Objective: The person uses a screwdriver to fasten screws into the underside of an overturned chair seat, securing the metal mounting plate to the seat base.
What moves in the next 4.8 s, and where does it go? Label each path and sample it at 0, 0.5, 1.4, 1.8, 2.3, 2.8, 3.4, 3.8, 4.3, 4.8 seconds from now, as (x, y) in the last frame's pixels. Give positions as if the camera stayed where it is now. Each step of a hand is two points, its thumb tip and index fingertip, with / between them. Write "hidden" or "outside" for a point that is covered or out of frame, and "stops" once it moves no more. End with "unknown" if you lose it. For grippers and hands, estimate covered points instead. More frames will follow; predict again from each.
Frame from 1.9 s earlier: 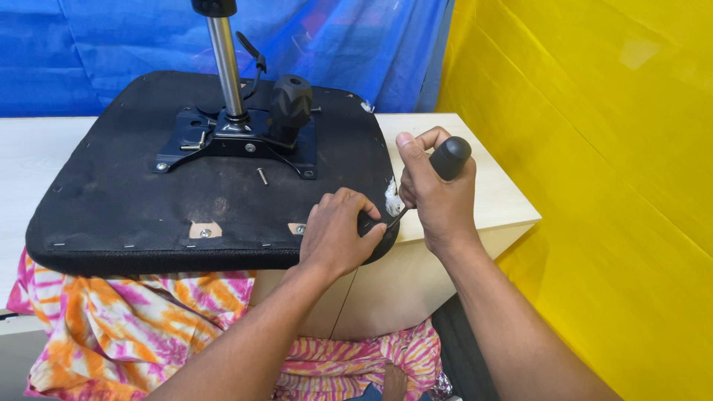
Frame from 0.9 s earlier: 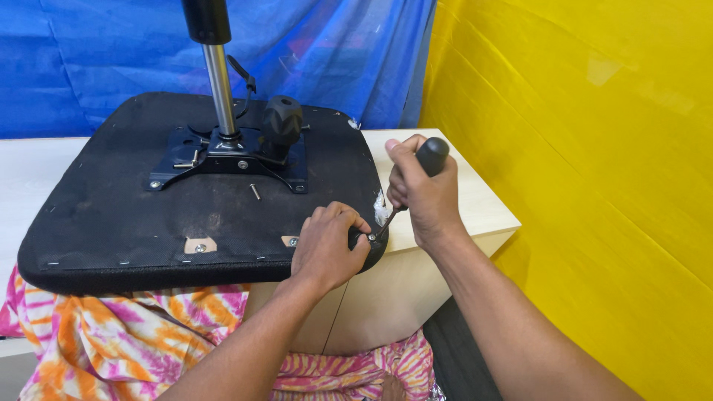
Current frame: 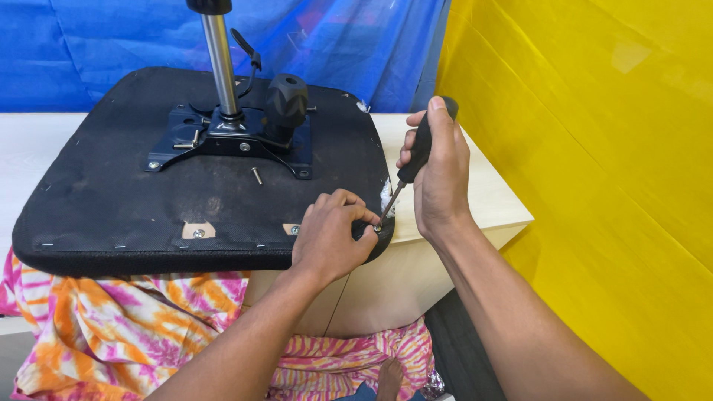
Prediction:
right hand: (439, 102)/(415, 122) (422, 112)/(405, 126) (428, 113)/(397, 131) (409, 115)/(410, 141) (419, 123)/(411, 137) (463, 105)/(412, 128) (429, 103)/(399, 122) (406, 114)/(419, 134) (442, 112)/(400, 124) (416, 109)/(402, 133)

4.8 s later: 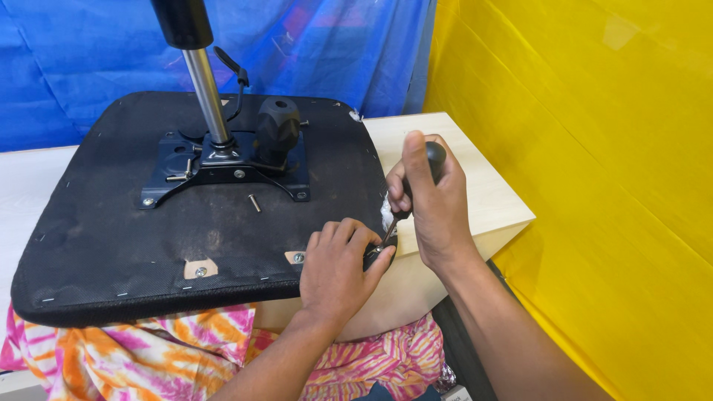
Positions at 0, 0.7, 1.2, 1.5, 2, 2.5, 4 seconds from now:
black-handled screwdriver: (411, 197) (411, 206) (398, 201) (409, 196) (397, 199) (395, 199) (413, 201)
right hand: (419, 137)/(405, 159) (393, 153)/(408, 169) (379, 162)/(402, 171) (427, 145)/(402, 163) (388, 164)/(399, 170) (413, 148)/(388, 165) (448, 133)/(416, 186)

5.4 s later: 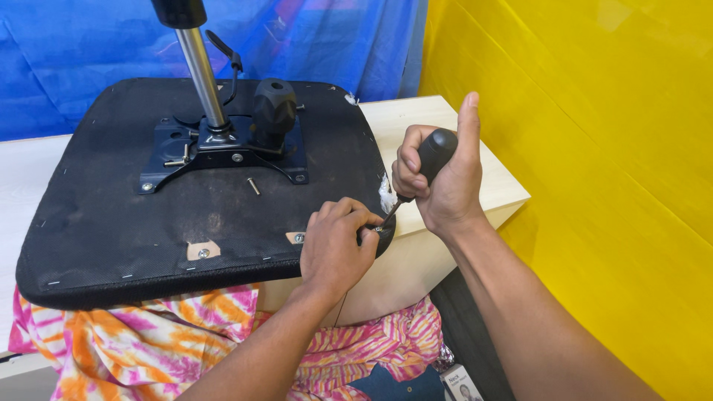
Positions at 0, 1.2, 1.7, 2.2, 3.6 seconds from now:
black-handled screwdriver: (417, 179) (388, 168) (398, 166) (392, 166) (404, 177)
left hand: (368, 232)/(377, 225) (385, 229)/(376, 222) stops
right hand: (480, 95)/(424, 168) (392, 114)/(369, 143) (427, 111)/(396, 131) (416, 114)/(380, 138) (400, 76)/(399, 127)

